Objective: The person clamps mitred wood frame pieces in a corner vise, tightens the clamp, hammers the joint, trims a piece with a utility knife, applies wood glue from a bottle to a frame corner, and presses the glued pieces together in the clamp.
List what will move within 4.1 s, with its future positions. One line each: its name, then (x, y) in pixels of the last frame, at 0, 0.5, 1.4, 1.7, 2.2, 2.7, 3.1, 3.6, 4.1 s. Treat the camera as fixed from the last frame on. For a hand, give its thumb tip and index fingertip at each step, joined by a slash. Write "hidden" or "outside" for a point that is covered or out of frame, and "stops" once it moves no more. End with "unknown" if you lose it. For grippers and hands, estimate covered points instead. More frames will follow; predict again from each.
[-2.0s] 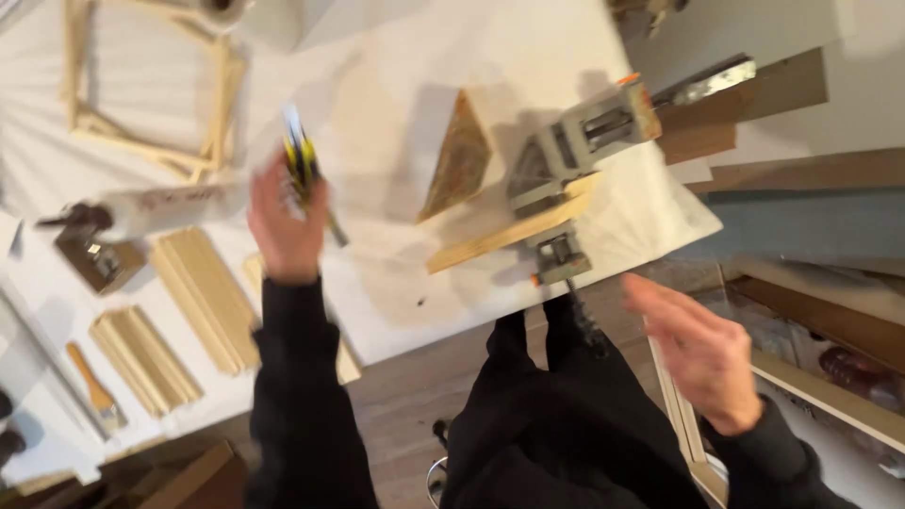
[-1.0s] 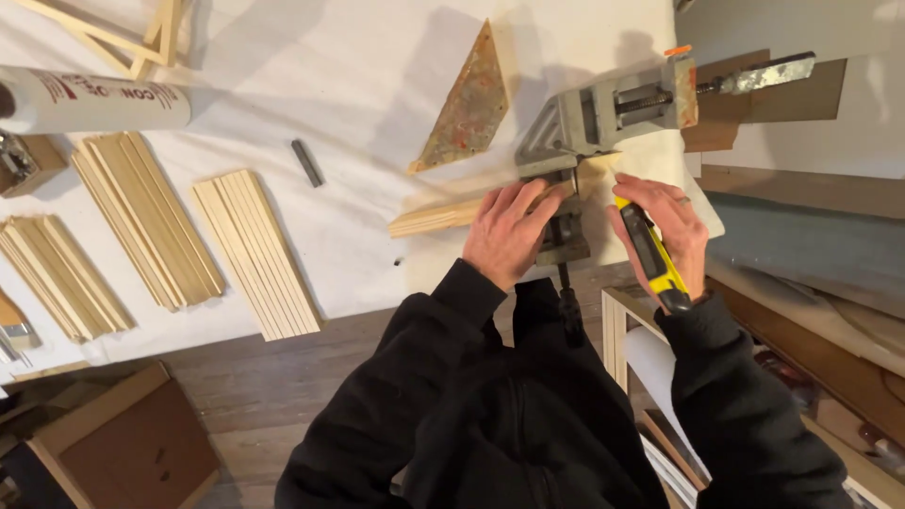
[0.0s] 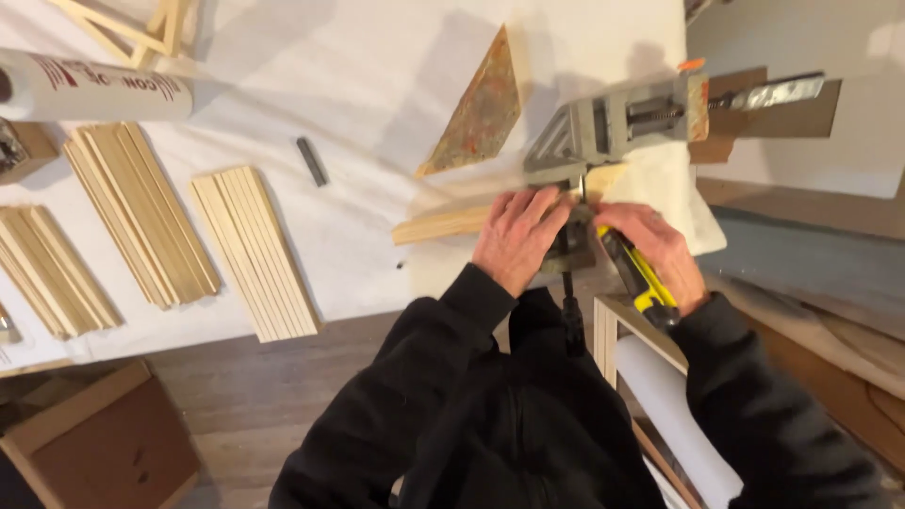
yellow and black utility knife: (635, 271) (646, 268) (646, 269) (658, 263) (663, 257) (677, 255) (768, 294) (807, 363) (718, 265)
left hand: (550, 224)/(573, 195) (550, 226)/(577, 194) (547, 225)/(572, 193) (552, 226)/(573, 195) (550, 226)/(573, 198) (550, 231)/(575, 200) (565, 241)/(585, 197) (684, 300)/(689, 297) (540, 339)/(533, 337)
right hand: (619, 235)/(611, 207) (618, 233)/(611, 206) (620, 227)/(617, 204) (628, 233)/(613, 209) (626, 227)/(621, 203) (628, 229)/(623, 203) (681, 274)/(689, 256) (733, 343)/(740, 321) (669, 226)/(684, 203)

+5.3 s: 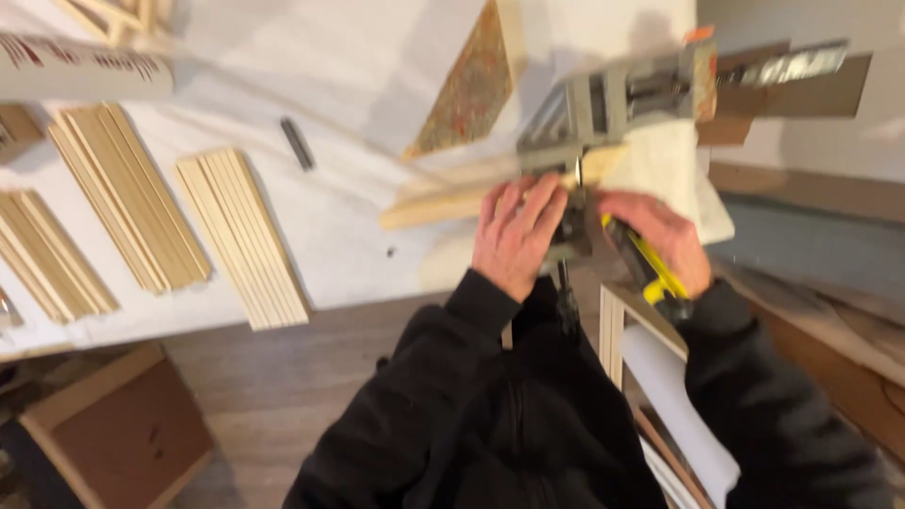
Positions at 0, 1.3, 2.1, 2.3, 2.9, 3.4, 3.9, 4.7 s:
yellow and black utility knife: (642, 262) (661, 234) (638, 264) (725, 262) (740, 274) (666, 236) (661, 223) (744, 310)
left hand: (548, 229)/(563, 190) (548, 238)/(561, 201) (549, 236)/(565, 198) (554, 240)/(568, 202) (513, 235)/(524, 231) (553, 226)/(568, 189) (550, 226)/(566, 188) (589, 272)/(596, 268)
right hand: (622, 222)/(615, 197) (614, 230)/(612, 192) (617, 227)/(612, 203) (641, 246)/(646, 225) (637, 253)/(648, 230) (602, 212)/(616, 192) (598, 199)/(612, 182) (649, 300)/(658, 276)

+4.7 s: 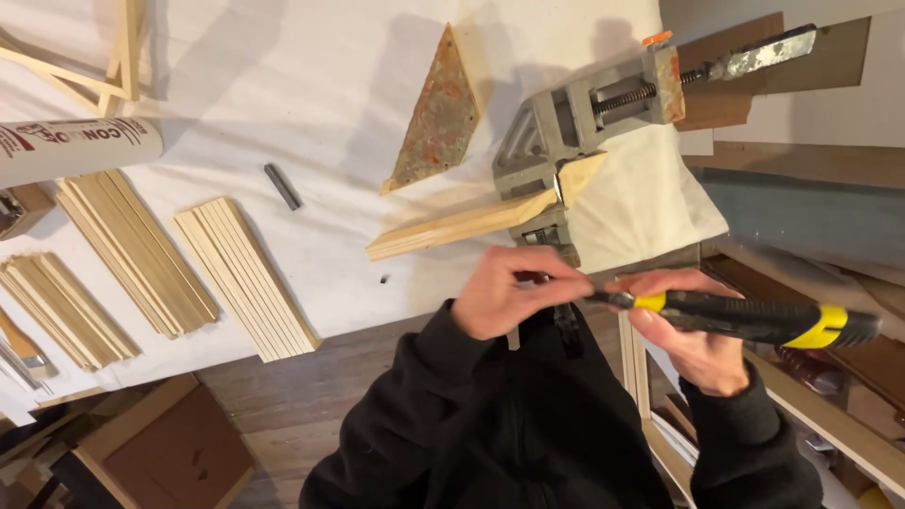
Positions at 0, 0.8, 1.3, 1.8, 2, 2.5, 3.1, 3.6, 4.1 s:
yellow and black utility knife: (735, 317) (598, 241) (609, 236) (615, 257) (596, 274) (636, 273) (577, 379) (79, 330) outside
left hand: (576, 290)/(583, 285) (524, 259)/(535, 220) (529, 251)/(540, 213) (536, 254)/(543, 216) (534, 254)/(542, 217) (533, 252)/(546, 216) (500, 339)/(505, 342) (234, 453)/(246, 446) (92, 345)/(101, 336)
right hand: (640, 312)/(646, 288) (567, 222)/(577, 202) (579, 213)/(591, 191) (592, 227)/(588, 199) (596, 236)/(584, 205) (614, 231)/(597, 200) (577, 314)/(558, 293) (286, 213)/(267, 164) (215, 141)/(174, 107)

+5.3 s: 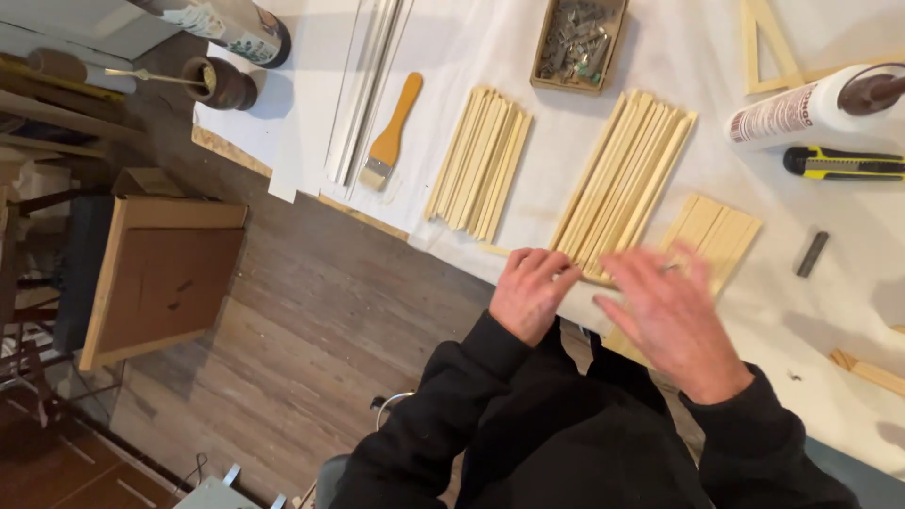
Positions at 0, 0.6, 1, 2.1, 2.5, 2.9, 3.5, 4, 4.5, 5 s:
long mitred wood strip: (549, 267) (453, 264) (439, 262) (454, 263) (503, 287) (603, 336) (716, 402) (802, 471) (790, 478) (787, 476)
short mitred wood strip: hidden hidden hidden (522, 191) (614, 297) (640, 354) (778, 403) (841, 456) (851, 479) (851, 475)
left hand: (560, 283)/(571, 271) (460, 258)/(460, 237) (449, 273)/(448, 252) (456, 273)/(463, 250) (504, 271)/(520, 255) (606, 314)/(629, 309) (725, 408)/(748, 393) (813, 481)/(849, 450) (812, 485)/(870, 482) (804, 481)/(882, 488)
right hand: (603, 296)/(615, 248) (516, 225)/(523, 228) (507, 202)/(508, 208) (519, 188)/(530, 192) (605, 310)/(616, 282) (655, 379)/(638, 361) (803, 394)/(818, 361) (842, 452)/(862, 423) (877, 476)/outside (864, 482)/(890, 449)

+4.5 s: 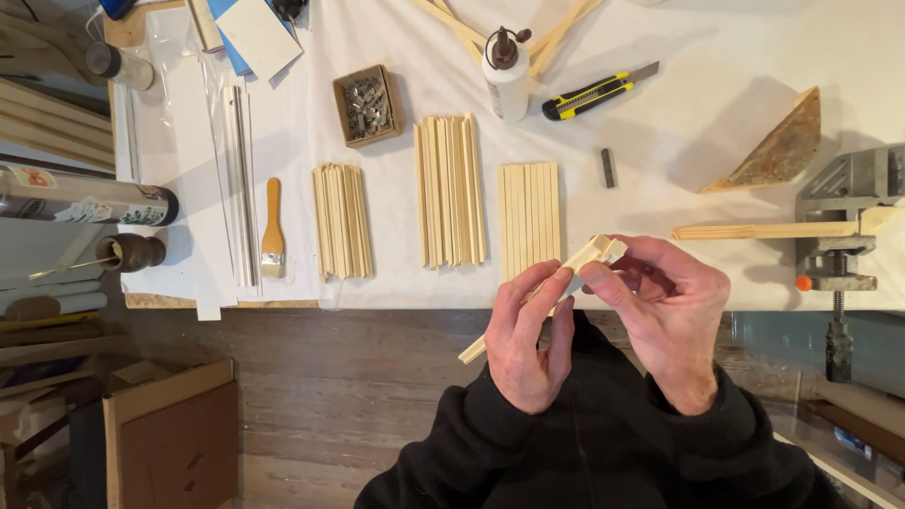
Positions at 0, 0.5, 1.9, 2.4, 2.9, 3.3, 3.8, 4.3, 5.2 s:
white glue bottle with brown nozzle: (506, 78) (506, 78) (506, 78) (506, 78) (511, 126) (635, 212) (576, 300) (587, 283) (704, 194)
long mitred wood strip: (534, 300) (531, 300) (527, 303) (426, 347) (385, 364) (406, 352) (446, 302) (458, 285) (444, 336)
short mitred wood strip: (577, 280) (575, 277) (565, 279) (446, 324) (406, 351) (426, 337) (469, 287) (480, 276) (470, 334)
left hand: (564, 301)/(563, 269) (561, 301)/(567, 268) (545, 307)/(550, 265) (444, 337)/(436, 304) (414, 342)/(404, 317) (446, 340)/(437, 310) (490, 291)/(483, 248) (501, 281)/(500, 236) (490, 342)/(493, 297)
right hand: (595, 269)/(605, 237) (590, 278)/(598, 247) (589, 277)/(585, 241) (565, 122)/(499, 140) (551, 97)/(496, 112) (675, 243)/(605, 166) (581, 337)/(516, 232) (598, 313)/(524, 227) (818, 160)/(734, 155)

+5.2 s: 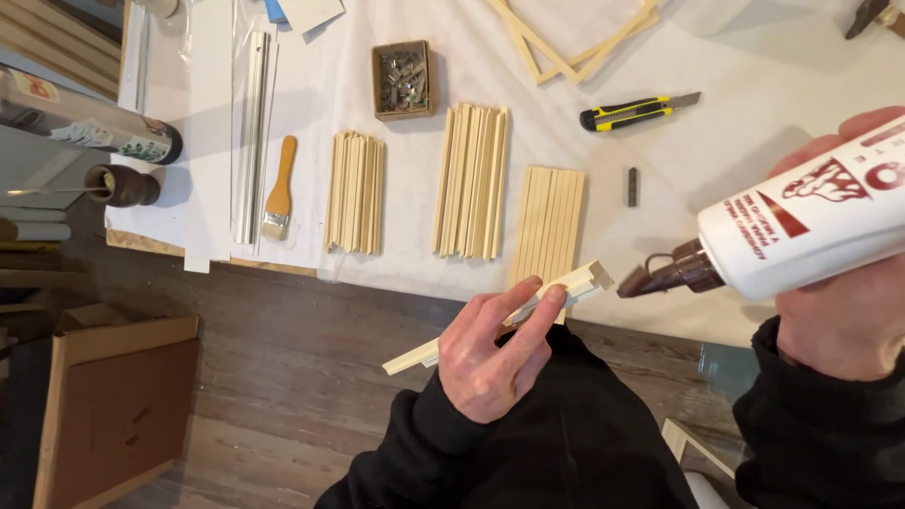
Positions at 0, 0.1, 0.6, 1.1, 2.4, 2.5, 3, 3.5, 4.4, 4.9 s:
white glue bottle with brown nozzle: (806, 215) (800, 211) (797, 216) (790, 211) (567, 65) stops
long mitred wood strip: (492, 318) (494, 319) (495, 321) (492, 319) (383, 307) (390, 296) (493, 317) (626, 385) (711, 458) (712, 453)
short mitred wood strip: (520, 320) (521, 321) (521, 323) (518, 322) (404, 306) (411, 296) (518, 330) (653, 402) (742, 478) (744, 472)
left hand: (534, 331)/(558, 285) (538, 335)/(561, 288) (542, 340)/(568, 288) (540, 339)/(565, 287) (429, 312)/(421, 267) (432, 304)/(426, 262) (524, 339)/(560, 304) (644, 420)/(714, 394) (725, 486)/(815, 474) (726, 482)/(821, 466)
right hand: outside/(830, 182) outside/(826, 181) outside/(835, 179) outside/(840, 175) (562, 101)/(559, 96) (526, 109)/(513, 104) (658, 334)/(632, 296) (849, 443)/(805, 407) outside/(880, 454) outside

